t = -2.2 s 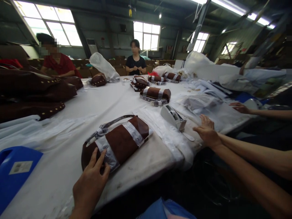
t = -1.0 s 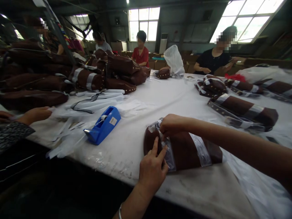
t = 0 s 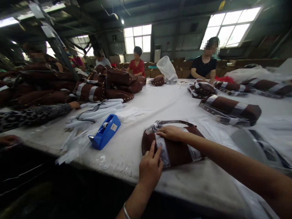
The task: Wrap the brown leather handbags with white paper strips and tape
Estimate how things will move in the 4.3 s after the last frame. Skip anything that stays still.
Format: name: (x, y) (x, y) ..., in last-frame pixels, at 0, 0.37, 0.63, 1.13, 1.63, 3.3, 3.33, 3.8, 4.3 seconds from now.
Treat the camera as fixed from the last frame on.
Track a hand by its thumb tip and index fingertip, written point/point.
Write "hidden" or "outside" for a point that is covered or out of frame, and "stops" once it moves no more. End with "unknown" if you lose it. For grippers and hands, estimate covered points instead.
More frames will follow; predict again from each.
brown leather handbag: (173, 148) (169, 144) (166, 144) (150, 155) (231, 81) hidden hidden (239, 93) (239, 93)
brown leather handbag: (121, 77) (121, 77) (121, 77) (121, 77) (121, 77) (124, 76) (125, 76) (145, 94) (169, 146)
left hand: (158, 160)/(161, 146) (153, 150)/(141, 140) (146, 151)/(132, 138) (122, 143)/(123, 136) (138, 136)/(140, 136) (126, 80)/(125, 80) (125, 80)/(126, 80) (136, 100)/(137, 99) (182, 187)/(172, 164)
right hand: (158, 136)/(157, 135) (196, 134)/(198, 130) (209, 141)/(204, 129) (205, 144)/(194, 140) (244, 86)/(237, 90) unknown

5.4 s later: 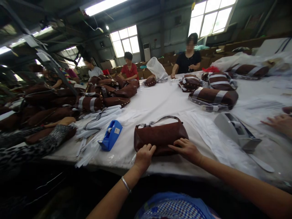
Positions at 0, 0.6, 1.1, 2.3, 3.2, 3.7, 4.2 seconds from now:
brown leather handbag: (161, 137) (158, 123) hidden (152, 125) (158, 131) (147, 121) (162, 133)
left hand: (150, 152)/(156, 146) (156, 146)/(159, 139) unknown
right hand: (177, 145)/(168, 145) (170, 148)/(162, 146) unknown

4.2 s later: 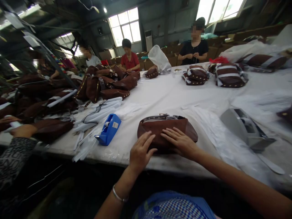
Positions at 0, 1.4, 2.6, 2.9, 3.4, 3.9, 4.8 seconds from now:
brown leather handbag: (167, 134) (165, 134) (160, 129) (160, 128) (159, 126) (160, 128) (163, 125)
left hand: (155, 149)/(156, 138) (150, 147)/(151, 150) (145, 146)/(145, 150) (145, 139)/(140, 131) (145, 142)/(141, 131) (146, 140)/(143, 130) (164, 134)/(164, 123)
right hand: (173, 144)/(161, 134) (163, 152)/(156, 143) (142, 131)/(148, 139) (142, 131)/(147, 138) (139, 129)/(146, 136) (174, 112)/(176, 119) (173, 130)/(170, 119)

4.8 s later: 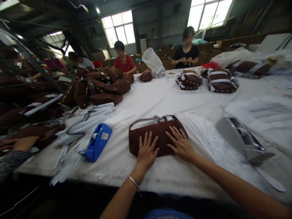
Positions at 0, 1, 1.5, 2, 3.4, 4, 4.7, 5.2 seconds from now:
brown leather handbag: (157, 137) (155, 133) (154, 133) (153, 133) (156, 138) (155, 138) (152, 141) (152, 143)
rolled white paper: hidden hidden (97, 114) (112, 111) hidden (184, 142) (178, 139) (175, 145)
right hand: (168, 144)/(165, 131) (142, 127)/(145, 131) (107, 111)/(106, 111) (125, 107)/(124, 106) (178, 152)/(169, 144) (186, 153)/(183, 149) (179, 152)/(178, 146) (231, 169)/(225, 159)

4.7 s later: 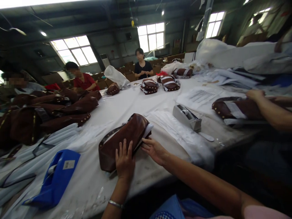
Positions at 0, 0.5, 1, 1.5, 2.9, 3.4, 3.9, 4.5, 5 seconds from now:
brown leather handbag: (124, 143) (124, 145) (123, 146) (119, 144) (111, 137) (114, 138) (128, 141) (136, 146) (102, 129)
rolled white paper: (146, 132) (144, 138) (144, 139) (137, 137) (123, 132) (128, 131) (148, 135) (111, 131) (68, 127)
translucent white paper strip: hidden hidden (181, 146) (165, 160) (158, 149) (161, 154) (158, 168) (159, 164) (159, 164)
left hand: (133, 152)/(131, 141) (128, 156)/(130, 144) (127, 156)/(129, 143) (122, 156)/(121, 144) (114, 151)/(107, 142) (116, 152)/(112, 141) (127, 155)/(133, 142) (138, 158)/(144, 148) (99, 140)/(91, 137)
right hand: (142, 140)/(143, 137) (186, 140)/(181, 134) (176, 137)/(175, 137) (157, 153)/(156, 140) (143, 128)/(143, 126) (142, 141)/(139, 131) (149, 155)/(144, 154) (139, 120)/(136, 116) (142, 158)/(136, 165)

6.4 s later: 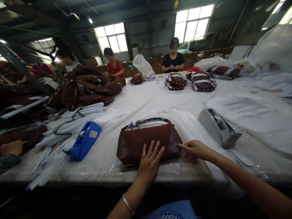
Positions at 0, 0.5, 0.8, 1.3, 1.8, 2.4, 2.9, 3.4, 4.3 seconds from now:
brown leather handbag: (150, 144) (149, 143) (149, 144) (149, 143) (149, 143) (147, 139) stops
rolled white paper: (121, 164) (120, 162) (120, 163) (120, 163) (120, 161) (121, 159) stops
translucent white paper strip: (183, 170) (175, 166) (175, 166) (159, 117) (167, 121) (163, 133) (166, 139) (164, 136) (165, 139)
left hand: (158, 159)/(164, 147) (159, 159)/(164, 147) (159, 159)/(163, 147) (159, 160)/(163, 147) (158, 158)/(163, 146) (156, 152)/(163, 140) (158, 153)/(167, 143) stops
right hand: (176, 145)/(182, 152) (154, 124)/(156, 121) (155, 125)/(157, 125) (155, 120)/(156, 113) (165, 126)/(165, 108) (172, 150)/(165, 148) (160, 125)/(160, 122) (165, 123)/(159, 122) (189, 183)/(177, 173)

